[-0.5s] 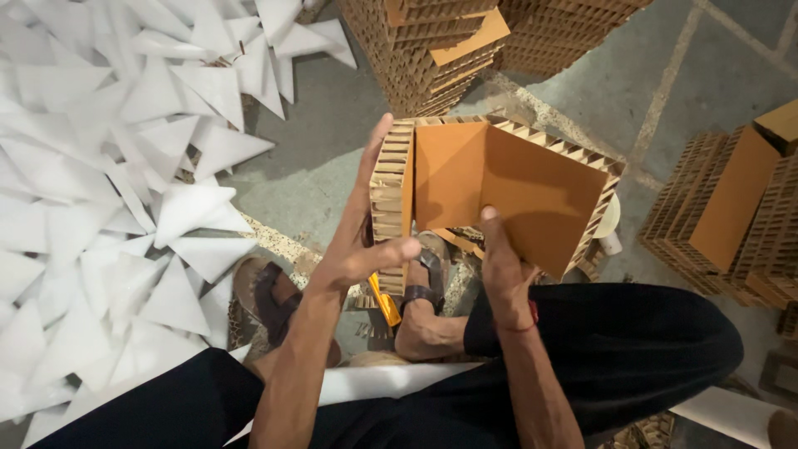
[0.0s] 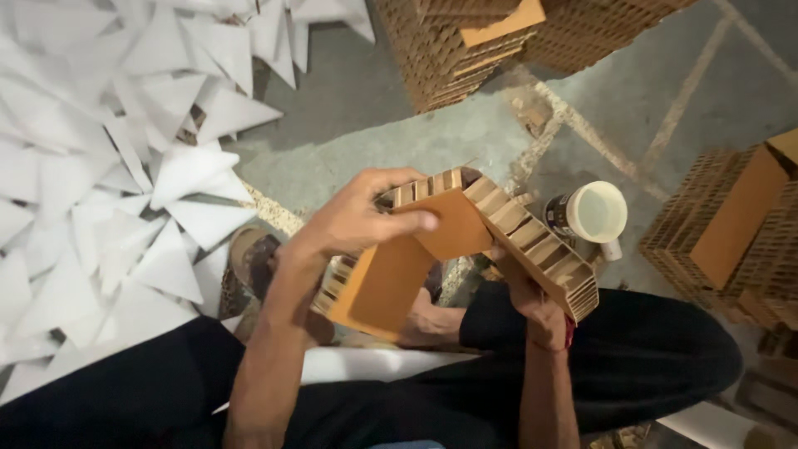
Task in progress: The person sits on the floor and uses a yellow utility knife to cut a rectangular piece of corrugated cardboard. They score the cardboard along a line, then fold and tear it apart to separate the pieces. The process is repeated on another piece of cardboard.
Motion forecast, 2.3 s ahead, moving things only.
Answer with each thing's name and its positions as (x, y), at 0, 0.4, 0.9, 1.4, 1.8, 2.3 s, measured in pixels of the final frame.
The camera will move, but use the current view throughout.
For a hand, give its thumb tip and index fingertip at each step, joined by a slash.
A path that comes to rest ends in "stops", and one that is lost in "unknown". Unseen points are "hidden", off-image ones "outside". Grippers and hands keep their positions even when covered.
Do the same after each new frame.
scored orange honeycomb cardboard piece: (455, 237) (450, 242) (451, 215) (469, 192) (456, 185) (419, 173)
left hand: (431, 224)/(435, 193) (437, 239)/(444, 204) (424, 175)/(436, 160) (425, 215)/(401, 127) (383, 183)/(389, 139) (338, 154)/(334, 124)
right hand: (500, 251)/(512, 229) (492, 246)/(505, 224) (478, 229)/(508, 205) (476, 220)/(478, 203) (497, 215)/(478, 198) (488, 212)/(479, 200)

